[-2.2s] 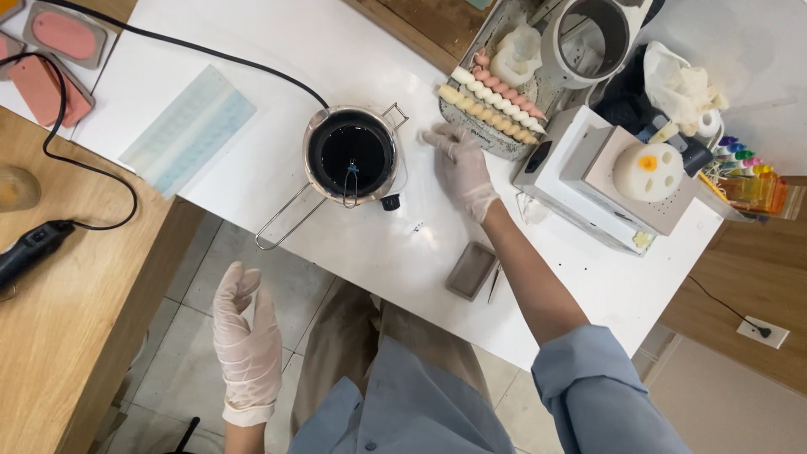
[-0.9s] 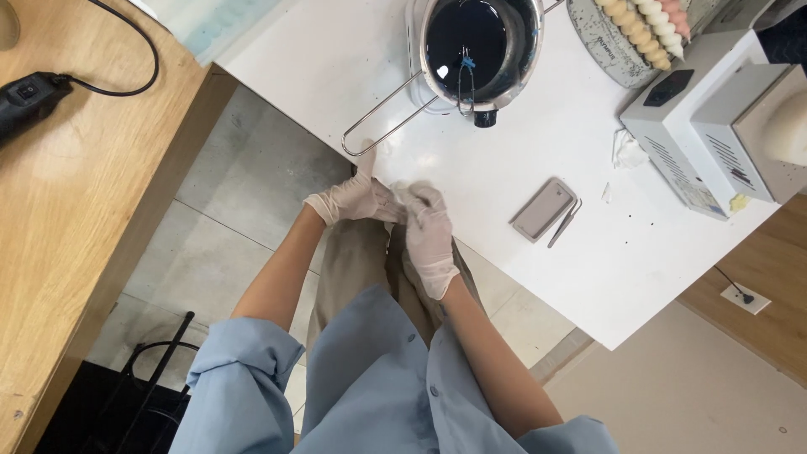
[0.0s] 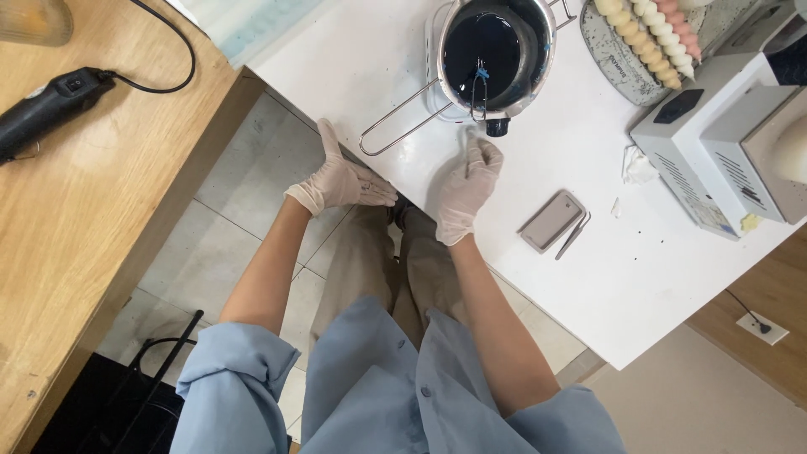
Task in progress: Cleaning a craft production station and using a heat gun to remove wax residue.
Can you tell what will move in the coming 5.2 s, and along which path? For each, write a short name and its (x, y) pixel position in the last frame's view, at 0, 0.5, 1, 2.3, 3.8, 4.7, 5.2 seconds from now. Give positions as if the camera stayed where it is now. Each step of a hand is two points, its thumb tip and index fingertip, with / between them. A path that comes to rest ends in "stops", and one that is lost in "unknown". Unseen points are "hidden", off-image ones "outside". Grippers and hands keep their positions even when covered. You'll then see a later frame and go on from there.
white tissue: (469, 136) (362, 164) (371, 91) (274, 75) (336, 58) (508, 147) (349, 174)
left hand: (314, 119)/(385, 186) (321, 107)/(397, 168) (297, 64)/(358, 154) (246, 7)/(323, 98) (248, 44)/(315, 122) (254, 63)/(315, 151) (269, 71)/(329, 174)
right hand: (467, 153)/(470, 139) (373, 181)/(367, 160) (378, 118)/(378, 90) (288, 96)/(266, 57) (335, 94)/(322, 47) (506, 149)/(500, 150) (357, 189)/(352, 168)

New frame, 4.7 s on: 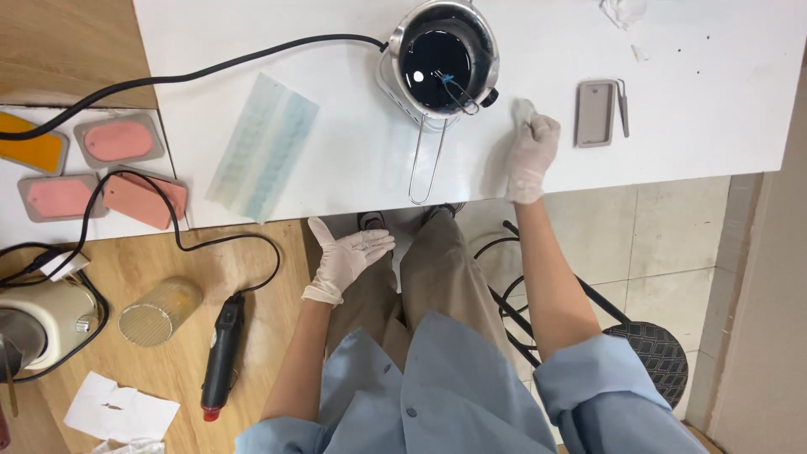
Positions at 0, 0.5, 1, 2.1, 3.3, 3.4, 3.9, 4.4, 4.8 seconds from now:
white tissue: (522, 112) (426, 241) (527, 229) (553, 127) (498, 146) (501, 130) (482, 70) (419, 36) (364, 6)
steel melting pot with white hot plate: (443, 61) (443, 61) (443, 61) (443, 61) (443, 61) (443, 61) (418, 85) (402, 87) (346, 83)
translucent blue sheet: (264, 148) (264, 148) (264, 148) (264, 148) (172, 199) (162, 188) stops
left hand: (309, 222)/(385, 235) (329, 229)/(411, 250) (370, 40)/(463, 91) (301, 232)/(294, 218) (133, 232)/(124, 233) (137, 224)/(122, 209) (331, 76)/(378, 84) (331, 69)/(370, 66) (271, 73)/(319, 60)
right hand: (523, 116)/(518, 119) (440, 247)/(423, 234) (534, 246)/(519, 215) (559, 121)/(543, 119) (499, 147)/(486, 134) (509, 126)/(500, 118) (472, 53)/(457, 50) (451, 51)/(439, 53) (407, 31)/(397, 42)

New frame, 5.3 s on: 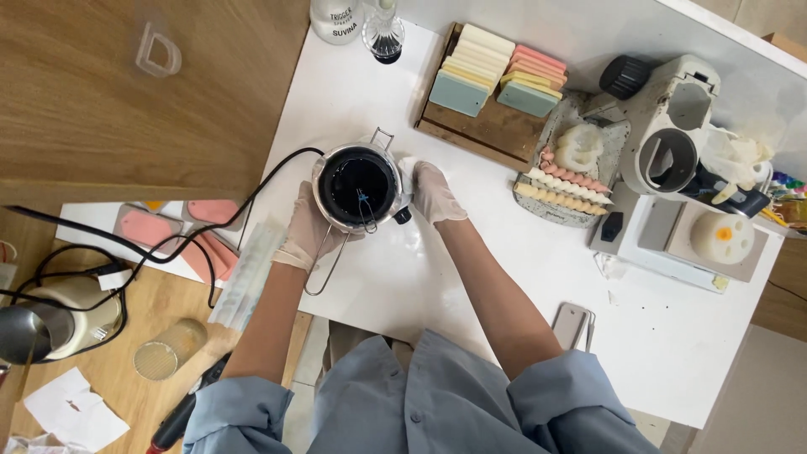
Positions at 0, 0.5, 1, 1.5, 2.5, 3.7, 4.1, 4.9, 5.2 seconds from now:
white tissue: (407, 170) (389, 135) (465, 196) (499, 183) (405, 273) (546, 330) (479, 375) (380, 367) (364, 348)
steel melting pot with white hot plate: (358, 188) (336, 149) (337, 159) stops
gray rectangular silicone mold: (571, 325) (571, 325) (571, 325) (571, 325) (571, 325) (571, 325) (571, 325) (571, 325) (555, 321)
left hand: (311, 181)/(349, 174) (285, 140)/(327, 137) (277, 153)/(306, 158) (238, 351)/(237, 318) outside (375, 453)/(374, 423) (442, 418)/(432, 381) (382, 368)/(378, 342) (358, 349)/(352, 330)
right hand: (415, 165)/(399, 164) (398, 148)/(392, 140) (472, 195)/(465, 196) (497, 191)/(499, 180) (406, 289)/(403, 286) (549, 334)/(540, 323) (485, 386)/(471, 370) (577, 363)/(579, 352) (566, 341)/(572, 342)

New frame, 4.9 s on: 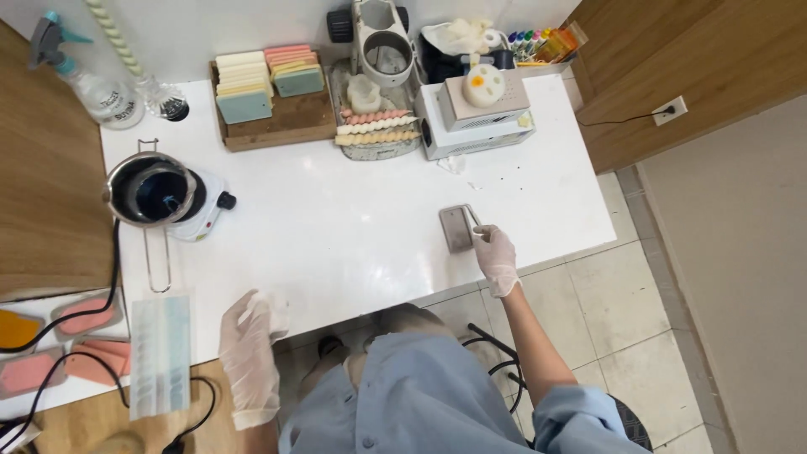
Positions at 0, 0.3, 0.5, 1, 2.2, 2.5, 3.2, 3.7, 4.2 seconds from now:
white tissue: (267, 309) (284, 328) (298, 320) (340, 296) (121, 178) (102, 182) (187, 284) (268, 314) (347, 307)
gray rectangular silicone mold: (455, 228) (462, 229) (465, 209) (374, 154) (112, 146) (131, 134) (568, 98) (534, 95) (534, 95)
left hand: (262, 304)/(257, 292) (273, 328)/(267, 319) (291, 318)/(282, 311) (328, 299)/(324, 287) (112, 175)/(107, 174) (83, 175)/(88, 169) (168, 282)/(168, 273) (261, 314)/(251, 308) (341, 311)/(334, 304)
right hand: (469, 237)/(472, 231) (474, 237)/(481, 236) (488, 219)/(491, 218) (396, 166)/(389, 157) (126, 147)/(119, 134) (141, 134)/(145, 133) (579, 110)/(578, 106) (521, 159)/(522, 161) (389, 280)/(376, 275)

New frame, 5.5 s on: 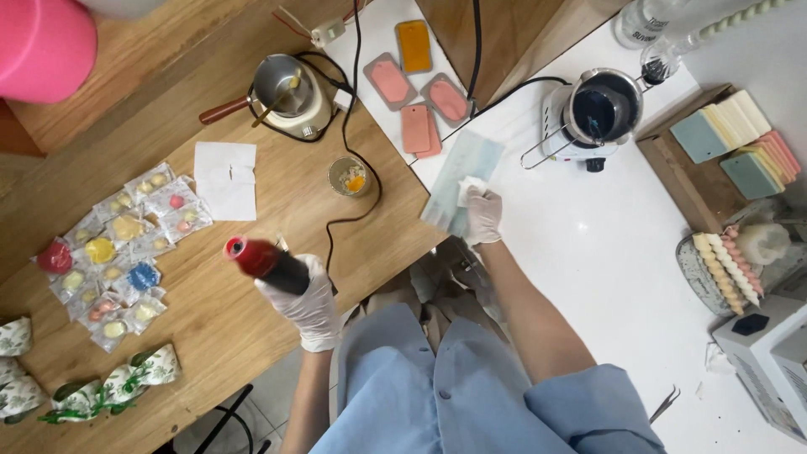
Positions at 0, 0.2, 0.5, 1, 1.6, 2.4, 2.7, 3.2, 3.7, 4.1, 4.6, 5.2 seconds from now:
white tissue: (470, 189) (472, 209) (519, 274) (601, 374) (607, 390) (601, 367) (597, 370) (586, 347) (594, 326) (616, 276) (611, 179) (582, 166)
black heat gun with red nozzle: (272, 266) (331, 238) (438, 263) (547, 329) (567, 299) (550, 229) (543, 212) (550, 200) (559, 191) (563, 201) (565, 206) (552, 219)
left hand: (302, 264)/(273, 267) (355, 257)/(312, 209) (464, 273)/(451, 223) (582, 366)/(586, 298) (621, 288)/(616, 289) (586, 228)/(589, 210) (576, 209)/(579, 193) (580, 200)/(572, 169) (593, 188)/(579, 157) (597, 195)/(576, 164) (597, 201)/(578, 169) (580, 216)/(560, 182)
right hand: (473, 186)/(464, 187) (470, 208)/(464, 202) (522, 276)/(517, 270) (609, 375)/(601, 365) (613, 392)/(604, 385) (605, 367)/(601, 360) (605, 369)/(598, 361) (590, 345)/(585, 338) (599, 325)/(595, 321) (608, 279)/(609, 269) (606, 193)/(620, 173) (574, 181)/(580, 158)

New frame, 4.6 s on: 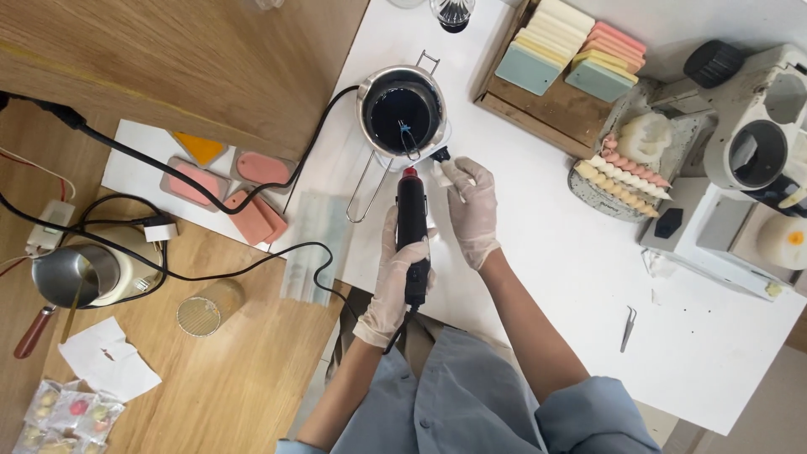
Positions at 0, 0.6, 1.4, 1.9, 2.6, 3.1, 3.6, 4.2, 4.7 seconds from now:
white tissue: (443, 174) (415, 165) (411, 166) (440, 175) (439, 165) (405, 166) (423, 164) (499, 163) (446, 144)
black heat gun with red nozzle: (412, 236) (400, 270) (405, 271) (412, 240) (412, 221) (401, 275) (421, 261) (467, 214) (448, 225)
left hand: (421, 247)/(395, 204) (407, 289)/(382, 239) (415, 291)/(390, 240) (425, 263)/(393, 213) (421, 234)/(394, 192) (414, 295)/(383, 244) (433, 283)/(405, 230) (475, 228)/(450, 187) (456, 236)/(430, 198)
right hand: (447, 189)/(446, 164) (417, 183)/(407, 160) (415, 183)/(407, 159) (448, 196)/(438, 168) (450, 185)/(440, 156) (407, 178)/(400, 158) (422, 180)/(413, 156) (511, 178)/(503, 157) (453, 166)/(445, 147)

